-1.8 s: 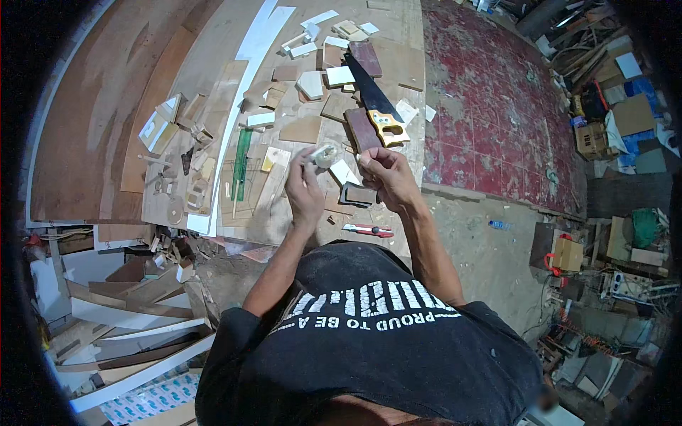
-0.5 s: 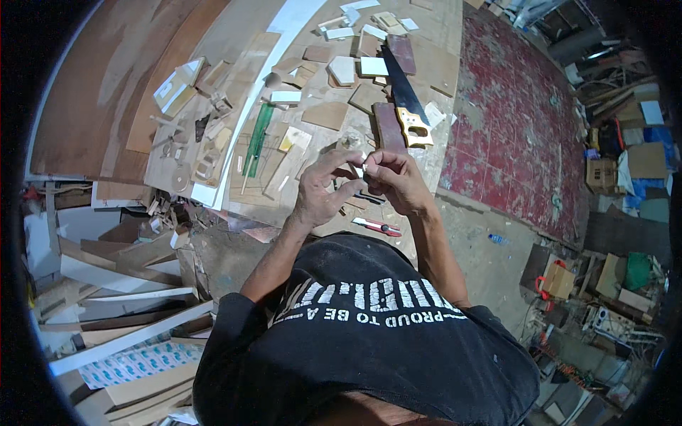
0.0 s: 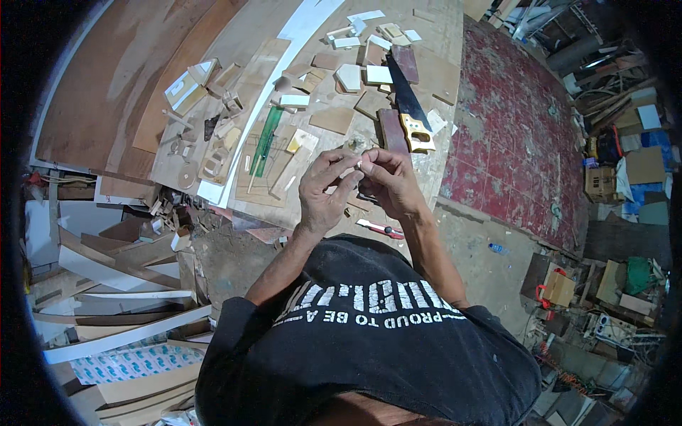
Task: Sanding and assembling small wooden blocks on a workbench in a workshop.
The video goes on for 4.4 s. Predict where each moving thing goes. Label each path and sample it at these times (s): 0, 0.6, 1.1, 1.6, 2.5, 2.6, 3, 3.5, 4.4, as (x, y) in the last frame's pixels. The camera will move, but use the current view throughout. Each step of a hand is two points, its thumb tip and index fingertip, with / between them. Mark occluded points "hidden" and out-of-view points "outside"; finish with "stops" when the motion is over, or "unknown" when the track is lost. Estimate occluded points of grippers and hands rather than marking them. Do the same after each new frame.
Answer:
small wooden toy car: (214, 164) (214, 164) (214, 164) (214, 164) (214, 164) (214, 164) (213, 162) (270, 137) (291, 143)
tiny pale wood piece: (358, 165) (363, 153) (348, 146) (344, 144) (378, 157) (371, 155) (339, 143) (299, 139) (313, 140)
left hand: (357, 175)/(359, 159) (359, 173)/(361, 154) (350, 174)/(345, 147) (347, 170)/(339, 136) (221, 176)/(197, 162) (223, 172)/(200, 158) (222, 165)/(208, 154) (271, 146)/(255, 127) (305, 149)/(281, 122)
right hand: (366, 163)/(361, 167) (369, 158)/(363, 159) (356, 149)/(351, 151) (351, 148)/(347, 152) (380, 158)/(379, 161) (373, 157)/(372, 160) (342, 145)/(341, 147) (302, 143)/(305, 144) (319, 143)/(324, 140)

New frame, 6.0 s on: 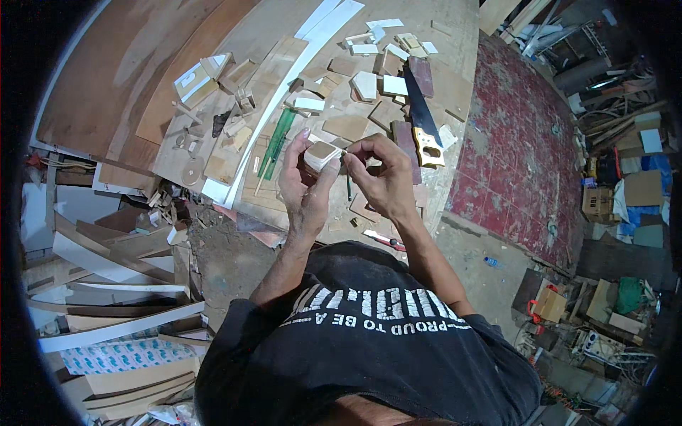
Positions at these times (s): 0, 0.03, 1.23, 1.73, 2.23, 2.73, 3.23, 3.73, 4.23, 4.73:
small wooden toy car: (322, 157) (322, 157) (321, 158) (341, 163) (345, 168) (341, 170) (333, 177) (258, 169) (246, 163) (225, 158)
left hand: (333, 160)/(310, 132) (333, 159)/(311, 132) (333, 161)/(312, 134) (319, 160)/(323, 139) (321, 167)/(334, 135) (316, 181)/(330, 129) (322, 192)/(317, 146) (270, 169)/(258, 162) (253, 165)/(235, 154) (231, 164)/(217, 150)
right hand: (349, 158)/(353, 154) (349, 158)/(353, 154) (351, 168)/(344, 150) (375, 167)/(380, 133) (365, 184)/(374, 145) (360, 201)/(375, 163) (357, 184)/(359, 150) (375, 185)/(376, 165) (386, 200)/(389, 184) (382, 201)/(384, 186)

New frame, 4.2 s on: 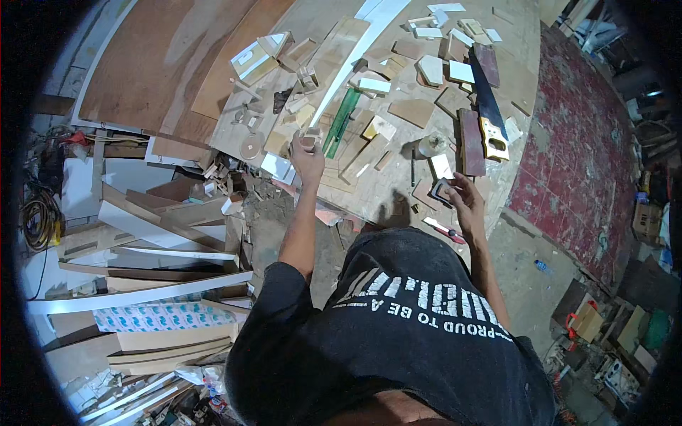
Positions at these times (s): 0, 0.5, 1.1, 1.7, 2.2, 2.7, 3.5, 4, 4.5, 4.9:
small wooden toy car: (309, 141) (287, 134) stops
left hand: (316, 143)/(298, 131) (293, 140)/(278, 126) (287, 141)/(273, 125) (284, 180)/(278, 179) (372, 210)/(371, 206) (361, 202)/(359, 199) (372, 206)/(370, 201) (382, 203)/(381, 199) (364, 202)/(368, 201) (363, 208)/(359, 200)
right hand: (450, 190)/(454, 174) (446, 190)/(449, 175) (436, 189)/(441, 174) (457, 199)/(456, 208) (487, 242)/(486, 253) (490, 261)/(491, 270) (483, 264)/(486, 271) (454, 306)/(456, 311) (470, 264)/(472, 268) (431, 242)/(435, 233)

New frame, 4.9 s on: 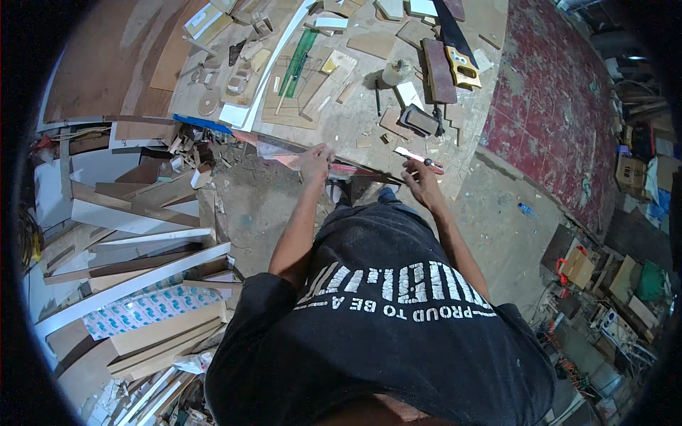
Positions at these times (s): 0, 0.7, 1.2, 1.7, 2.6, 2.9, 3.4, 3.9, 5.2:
left hand: (328, 148)/(323, 142) (338, 142)/(335, 129) (371, 155)/(372, 149) (369, 158)/(370, 154) (349, 159)/(349, 165) (345, 172)/(349, 176) (366, 186)/(369, 185) (361, 191)/(366, 198) (360, 132)/(357, 128)
right hand: (405, 173)/(408, 164) (432, 193)/(433, 190) (388, 159)/(385, 152) (395, 162)/(392, 164) (426, 207)/(426, 203) (433, 178)/(431, 177) (444, 181)/(440, 182) (456, 180)/(452, 180) (454, 211)/(452, 211)

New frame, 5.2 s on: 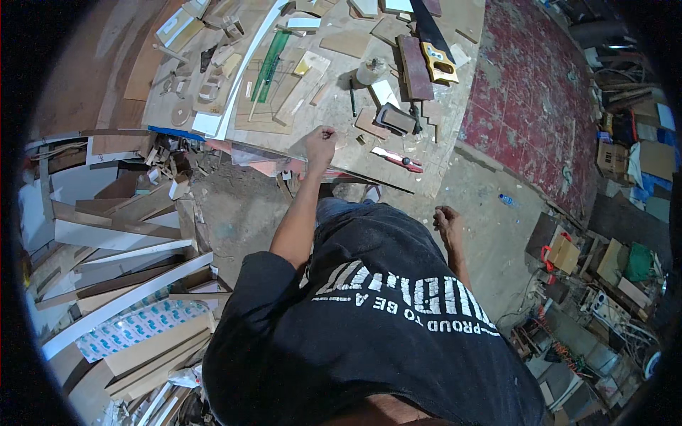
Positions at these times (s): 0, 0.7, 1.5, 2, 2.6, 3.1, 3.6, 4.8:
tiny pale wood strip: (332, 134) (274, 126) (266, 113) (301, 102) (379, 137) (387, 184) (431, 210) (440, 220)
left hand: (338, 134)/(335, 130) (268, 133)/(277, 123) (261, 114)/(267, 117) (225, 102)/(204, 93) (226, 118)/(226, 122) (324, 135)/(324, 133) (335, 127)/(340, 123) (368, 125)/(370, 123)
right hand: (437, 210)/(435, 209) (360, 127)/(359, 126) (270, 112)/(267, 112) (302, 103)/(303, 102) (379, 132)/(376, 134) (390, 179)/(387, 181) (436, 205)/(432, 207) (444, 219)/(441, 219)

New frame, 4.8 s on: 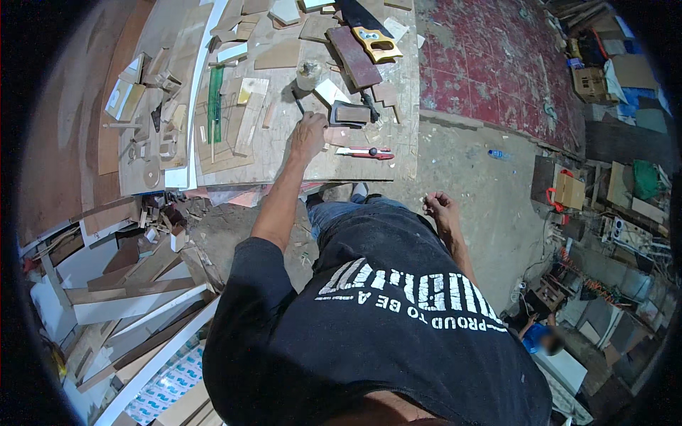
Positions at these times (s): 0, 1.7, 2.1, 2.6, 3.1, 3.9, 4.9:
tiny pale wood strip: (426, 198) hidden hidden (283, 157) (284, 159) hidden hidden
small tan wood chip: hidden (272, 164) (260, 169) (274, 165) (273, 169) (179, 162) (177, 153)
left hand: (324, 129)/(325, 126) (281, 159)/(273, 147) (267, 164)/(265, 158) (273, 161)/(273, 157) (276, 164)/(278, 161) (191, 156)/(191, 156) (184, 150)/(184, 150)
right hand: (429, 196)/(426, 197) (330, 127)/(331, 125) (328, 130)/(327, 128) (285, 159)/(281, 154) (284, 159)/(285, 160) (265, 151)/(264, 146) (309, 142)/(306, 140)

